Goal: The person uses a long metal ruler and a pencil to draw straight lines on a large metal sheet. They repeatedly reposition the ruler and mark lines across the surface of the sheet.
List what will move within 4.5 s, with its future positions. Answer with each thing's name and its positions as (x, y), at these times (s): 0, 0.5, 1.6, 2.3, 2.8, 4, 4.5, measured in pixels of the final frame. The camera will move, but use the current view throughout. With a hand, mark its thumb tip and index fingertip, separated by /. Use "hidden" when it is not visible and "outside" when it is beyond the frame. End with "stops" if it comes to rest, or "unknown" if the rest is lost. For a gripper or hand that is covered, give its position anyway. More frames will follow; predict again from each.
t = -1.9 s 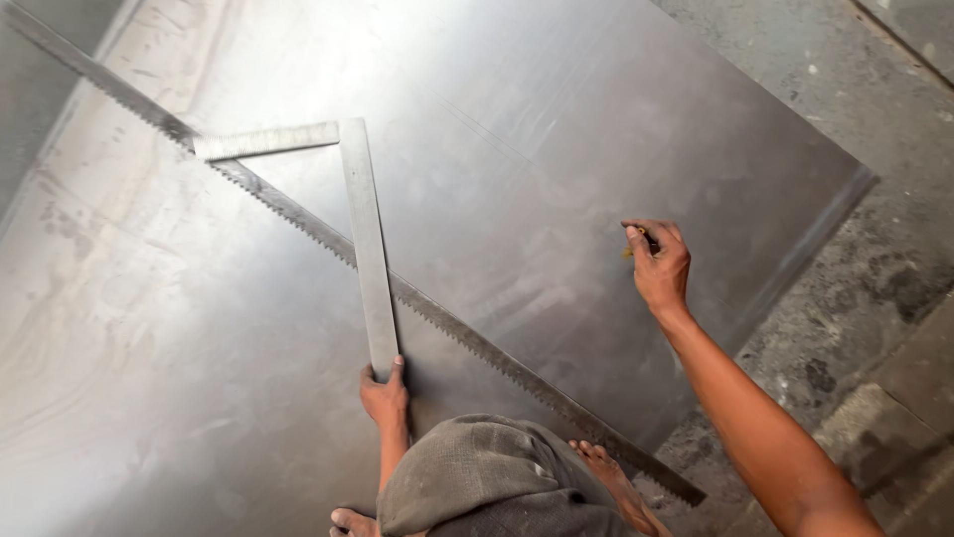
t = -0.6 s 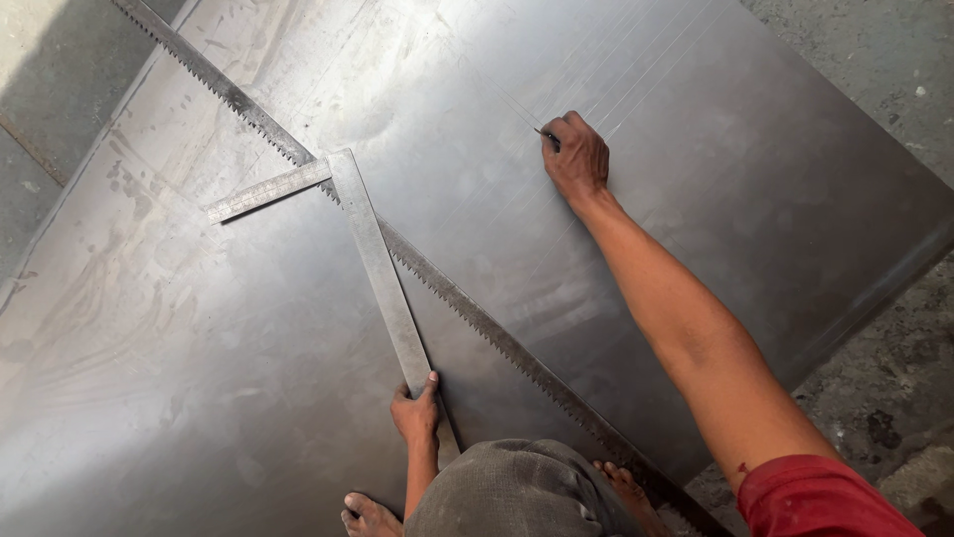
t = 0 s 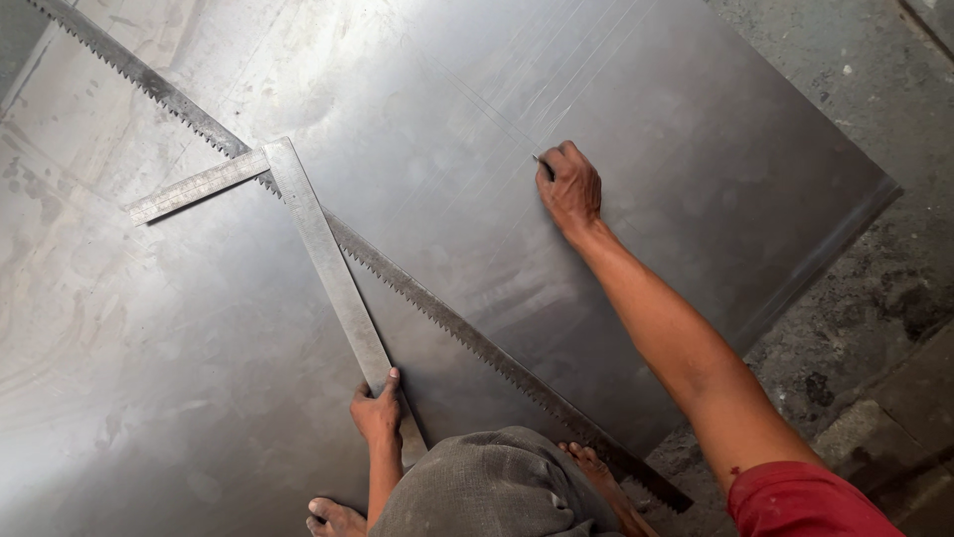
L-shaped metal square: (324, 248) (319, 249) (320, 274) (317, 254) (324, 248) (324, 247) (307, 246)
small yellow marking tool: (544, 166) (617, 230) (742, 361) (638, 276) (588, 218) (637, 253) (729, 348)
right hand: (538, 171)/(541, 166) (612, 231)/(615, 229) (734, 362)/(736, 358) (640, 270)/(644, 266) (586, 214)/(590, 213) (627, 257)/(630, 252) (722, 351)/(726, 343)

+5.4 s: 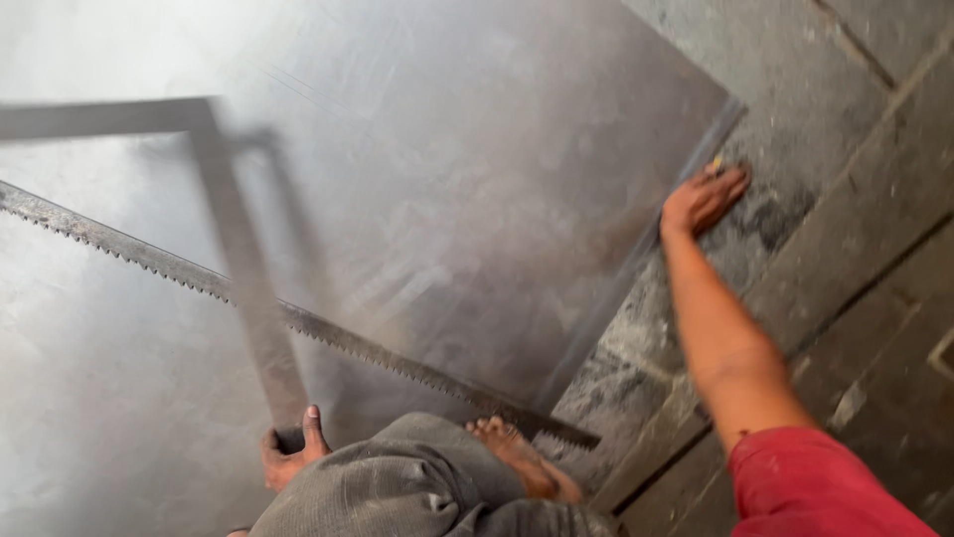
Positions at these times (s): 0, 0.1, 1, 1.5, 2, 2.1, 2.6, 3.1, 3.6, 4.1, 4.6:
long toothed saw blade used as a ruler: (164, 264) (164, 264) (164, 264) (164, 264) (164, 264) (164, 264) (164, 264) (164, 264) (125, 248) (165, 284) (33, 404)
L-shaped metal square: (241, 246) (317, 204) (440, 80) (434, 84) (432, 92) (433, 92) (341, 148) (49, 527) outside stops
small yellow marking tool: (717, 164) (718, 163) (719, 165) (726, 158) (721, 160) (721, 161) (720, 154) hidden hidden hidden (384, 428)
left hand: (314, 410)/(277, 434) (346, 382)/(304, 394) (382, 225)/(343, 221) (386, 217)/(350, 210) (385, 220)/(350, 215) (385, 222)/(347, 215) (291, 266)/(244, 263) outside outside (47, 360)/outside (16, 338)/outside
right hand: (727, 153)/(763, 152) (719, 156)/(746, 157) (720, 162)/(744, 161) (721, 161)/(740, 161) (724, 154)/(750, 152) (720, 156)/(745, 153) (731, 138)/(769, 137) (528, 142)/(531, 118) (214, 257)/(222, 196) (278, 330)/(288, 287) (367, 418)/(396, 393)

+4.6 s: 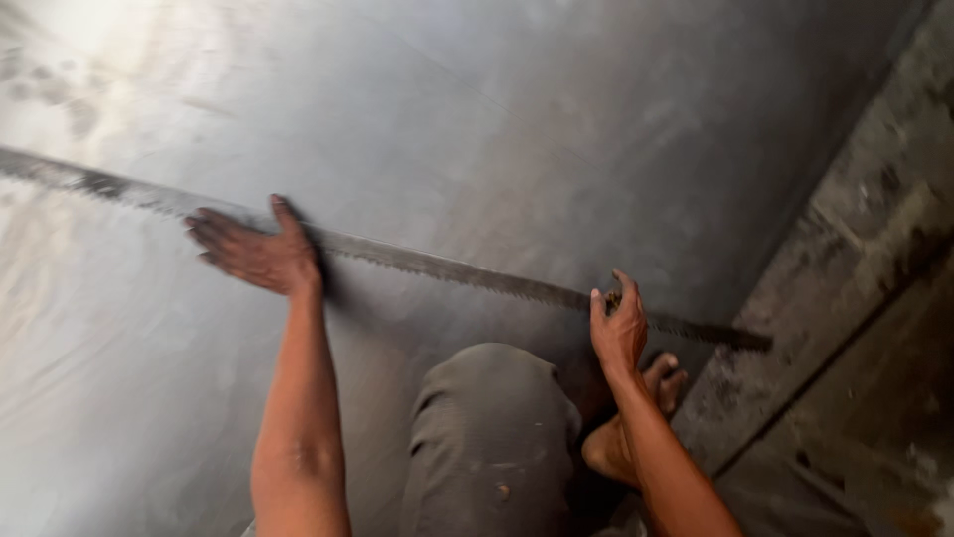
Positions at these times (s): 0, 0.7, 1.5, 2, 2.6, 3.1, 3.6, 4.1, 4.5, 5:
long toothed saw blade used as a ruler: (320, 240) (344, 226) (348, 225) (339, 237) (356, 233) (346, 229) (334, 225) (317, 216) (267, 191) (235, 159)
small yellow marking tool: (610, 301) (604, 380) (599, 384) (596, 387) (599, 387) (601, 386) (613, 358) (335, 131) (152, 41) hidden
left hand: (277, 192)/(196, 211) (277, 172)/(201, 165) (306, 184)/(235, 159) unknown
right hand: (594, 291)/(617, 268) (589, 362)/(612, 353) (588, 329)/(614, 318) (584, 366)/(612, 353) (586, 370)/(611, 358) (590, 370)/(614, 359) (597, 335)/(610, 329) (347, 131)/(342, 137) (173, 45)/(165, 29) (29, 15)/outside

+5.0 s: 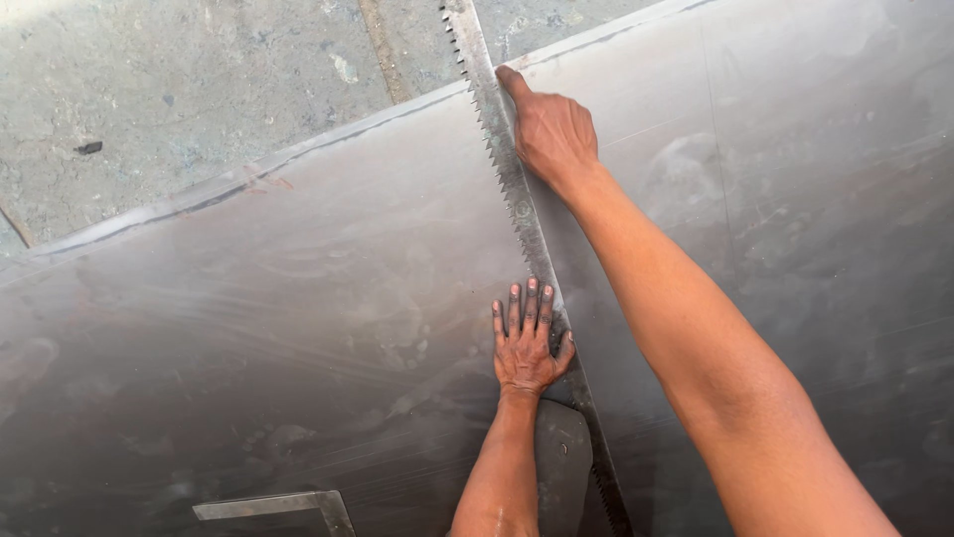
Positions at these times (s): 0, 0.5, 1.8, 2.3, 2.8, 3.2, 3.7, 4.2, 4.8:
long toothed saw blade used as a ruler: (544, 276) (564, 340) (533, 357) (548, 380) (544, 359) (546, 366) (528, 358) (551, 391) (563, 390)
small yellow marking tool: hidden hidden outside outside outside outside outside outside (638, 387)
right hand: (530, 109)/(505, 58) (638, 530)/(631, 488) outside outside outside outside outside outside (640, 403)/(641, 394)

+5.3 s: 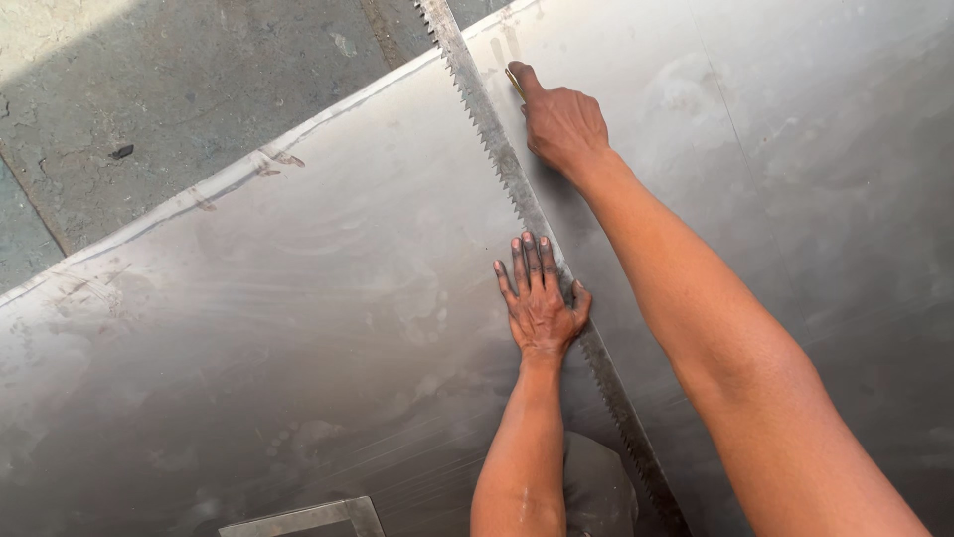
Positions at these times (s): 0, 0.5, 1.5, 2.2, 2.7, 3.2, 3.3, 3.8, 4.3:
long toothed saw blade used as a ruler: (563, 283) (571, 307) (532, 312) (555, 326) (577, 339) (472, 381) (463, 396) (451, 387) (474, 371)
small yellow marking tool: (514, 81) hidden hidden hidden outside outside outside outside outside
left hand: (575, 284)/(540, 237) (556, 284)/(534, 245) (515, 252)/(501, 222) unknown
right hand: (533, 104)/(517, 68) (557, 223)/(534, 184) outside outside outside outside outside outside outside

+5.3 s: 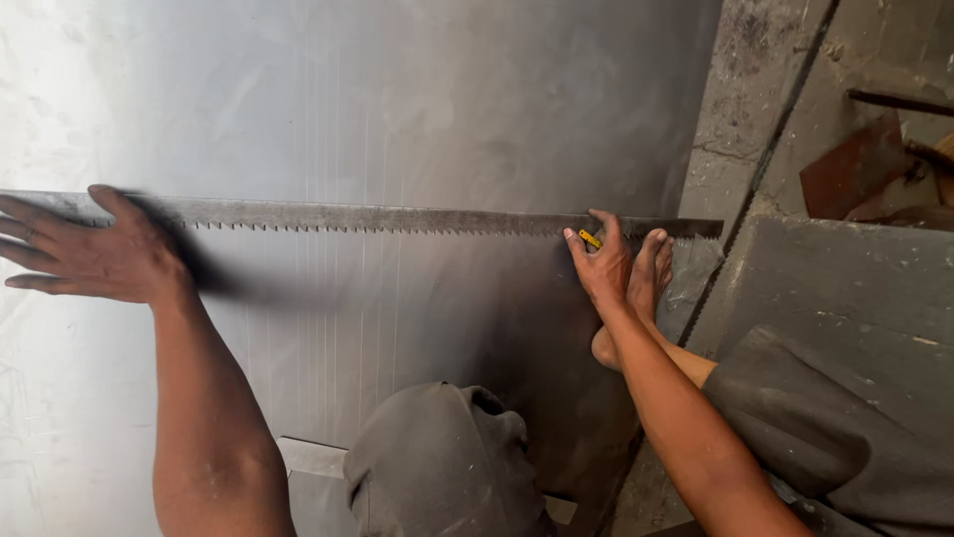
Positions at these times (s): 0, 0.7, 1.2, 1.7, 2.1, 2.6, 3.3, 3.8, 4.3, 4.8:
long toothed saw blade used as a ruler: (216, 213) (237, 209) (240, 210) (231, 218) (237, 220) (234, 207) (146, 191) (145, 183) (224, 195) (226, 208)
small yellow marking tool: (590, 239) (589, 248) (594, 245) (591, 253) (590, 255) (606, 225) outside hidden hidden hidden
left hand: (96, 186)/outside (141, 184)/(44, 204) (143, 189)/(42, 201) (125, 203)/(17, 199) (122, 203)/(44, 210) (141, 187)/(43, 205) (171, 180)/(74, 192) (194, 180)/(110, 185) (159, 183)/(68, 183) (128, 195)/(43, 199)
right hand: (569, 237)/(596, 211) (576, 244)/(595, 227) (582, 245)/(601, 224) (579, 242)/(600, 220) (577, 244)/(600, 221) (582, 214)/(602, 191) outside outside (493, 187)/(440, 182) (535, 205)/(489, 203)

